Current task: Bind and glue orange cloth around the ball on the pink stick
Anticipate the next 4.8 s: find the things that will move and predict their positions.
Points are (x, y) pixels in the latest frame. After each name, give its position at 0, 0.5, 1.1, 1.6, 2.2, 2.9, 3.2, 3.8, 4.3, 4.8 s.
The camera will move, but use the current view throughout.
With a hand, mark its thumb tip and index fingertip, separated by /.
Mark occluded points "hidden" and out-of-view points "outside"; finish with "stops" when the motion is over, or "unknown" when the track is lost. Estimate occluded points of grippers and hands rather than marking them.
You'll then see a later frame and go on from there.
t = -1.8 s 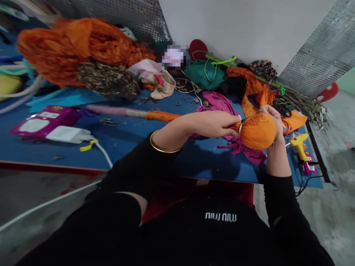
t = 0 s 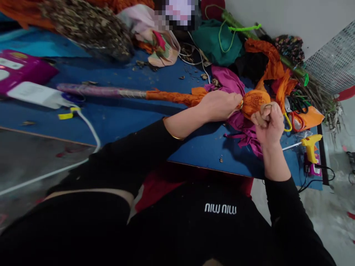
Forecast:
pink stick with orange cloth-wrapped ball: (256, 103) (254, 105) (255, 110) (259, 123) (269, 105) (256, 90) (260, 101) (259, 104) (257, 107) (264, 130)
thin rubber band: (247, 111) (245, 115) (265, 113) (267, 114) (248, 105) (239, 105) (245, 111) (249, 119) (263, 112) (265, 115)
left hand: (238, 107)/(236, 102) (238, 108)/(236, 103) (236, 109)/(236, 106) (237, 115)/(241, 116) (241, 103)/(245, 96) (231, 93)/(234, 91) (238, 104)/(238, 103) (239, 105)/(238, 105) (235, 107)/(237, 104) (241, 118)/(243, 118)
right hand: (273, 101)/(264, 117) (262, 107)/(256, 122) (304, 98)/(296, 107) (305, 96)/(296, 101) (271, 97)/(261, 102) (241, 121)/(240, 128) (256, 110)/(250, 121) (260, 110)/(255, 125) (295, 100)/(288, 112) (291, 92)/(282, 100)

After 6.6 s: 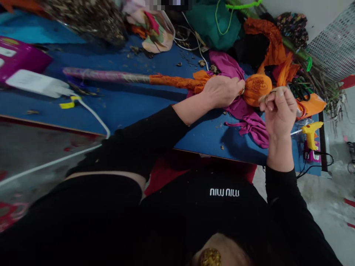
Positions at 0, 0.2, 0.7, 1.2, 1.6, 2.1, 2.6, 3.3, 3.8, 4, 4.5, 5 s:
pink stick with orange cloth-wrapped ball: (257, 89) (256, 86) (263, 109) (266, 89) (258, 70) (259, 88) (257, 91) (266, 113) (268, 88) (268, 78) (265, 82) (263, 89)
thin rubber band: (265, 96) (269, 94) (261, 91) (254, 91) (247, 92) (248, 102) (247, 103) (253, 102) (247, 96) (246, 97) (246, 95) (246, 98)
left hand: (236, 89)/(238, 86) (234, 88)/(237, 83) (240, 101)/(243, 99) (240, 87)/(241, 83) (232, 73)/(235, 71) (238, 88)/(239, 89) (237, 90)/(238, 90) (244, 104)/(244, 104) (242, 86)/(244, 83) (239, 76)/(244, 73) (241, 84)/(240, 83) (242, 89)/(240, 89)
right hand: (281, 87)/(270, 101) (303, 82)/(292, 93) (291, 80)/(288, 89) unknown

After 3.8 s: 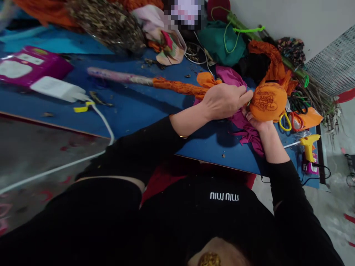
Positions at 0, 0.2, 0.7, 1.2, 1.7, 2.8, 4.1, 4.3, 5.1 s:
pink stick with orange cloth-wrapped ball: (268, 102) (268, 93) (265, 97) (263, 103) (261, 114) (266, 101) (261, 93) (262, 93) (265, 95)
thin rubber band: (248, 107) (248, 108) (248, 109) (248, 111) (266, 106) (249, 100) (254, 103) (254, 106) (249, 96)
left hand: (244, 99)/(246, 96) (242, 91)/(246, 88) (244, 98)/(243, 96) (244, 101)/(242, 101) (244, 108)/(245, 107) (241, 97)/(244, 94) (238, 94)/(240, 93) (241, 94)/(241, 91) (247, 98)/(247, 94)
right hand: (262, 93)/(253, 93) (256, 106)/(255, 106) (254, 112)/(244, 122) (256, 104)/(253, 121) (280, 96)/(271, 111) (257, 97)/(256, 103) (279, 102)/(270, 104) (281, 102)/(277, 102) (270, 100)/(271, 104)

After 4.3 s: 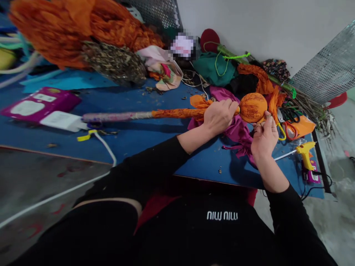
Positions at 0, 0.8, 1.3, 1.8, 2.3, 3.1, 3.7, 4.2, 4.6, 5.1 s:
pink stick with orange cloth-wrapped ball: (253, 107) (255, 110) (256, 109) (254, 109) (272, 87) (279, 107) (277, 107) (277, 111) (279, 108) (309, 109)
thin rubber band: (246, 120) (241, 112) (241, 110) (239, 110) hidden hidden hidden hidden hidden hidden
left hand: (233, 110)/(234, 107) (239, 114)/(239, 110) (238, 113)/(238, 108) (237, 117)/(235, 111) (258, 103)/(250, 101) (259, 117)/(254, 113) (254, 117)/(253, 114) (257, 118)/(255, 118) (260, 113)/(256, 112) (282, 121)/(272, 118)
right hand: (270, 115)/(267, 115) (259, 115)/(262, 117) (259, 116)/(263, 115) (260, 115)/(262, 114) (279, 112)/(269, 115) (279, 111)/(293, 101) (268, 113)/(294, 102) (278, 112)/(286, 102) (277, 114)/(293, 105) (308, 126)/(322, 103)

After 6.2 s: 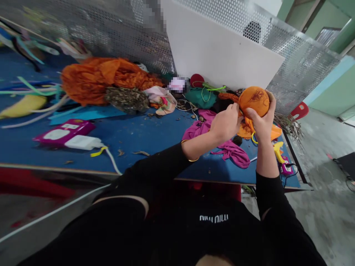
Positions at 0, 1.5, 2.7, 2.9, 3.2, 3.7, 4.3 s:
pink stick with orange cloth-wrapped ball: (254, 103) (244, 114) (207, 88) (208, 88) (208, 89) (210, 90) (214, 90)
thin rubber band: hidden (229, 125) (206, 103) (207, 103) (209, 104) (211, 105) hidden
left hand: (239, 115)/(237, 112) (237, 131)/(238, 123) (200, 103)/(208, 103) (200, 99)/(211, 103) (203, 88)/(210, 104) (207, 101)/(211, 104) (214, 103)/(213, 109)
right hand: (247, 107)/(265, 90) (259, 90)/(241, 95) (196, 129)/(203, 137) (199, 131)/(204, 138) (201, 132)/(204, 134) (201, 134)/(205, 133) (214, 99)/(212, 97)

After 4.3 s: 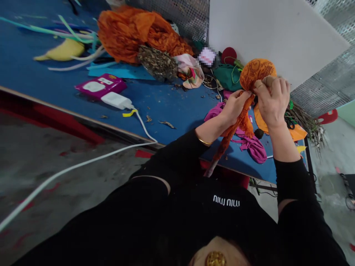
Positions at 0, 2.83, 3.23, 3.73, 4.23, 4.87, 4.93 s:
left hand: (251, 90)/(248, 96) (243, 82)/(248, 97) (248, 85)/(251, 97) (248, 89)/(250, 97) (246, 91)/(250, 93) (249, 94)/(248, 103) (249, 94)/(247, 102)
right hand: (254, 85)/(250, 82) (257, 104)/(256, 107) (251, 103)/(251, 110) (251, 105)/(252, 105) (244, 103)/(249, 109) (242, 109)/(244, 112) (241, 109)/(244, 112)

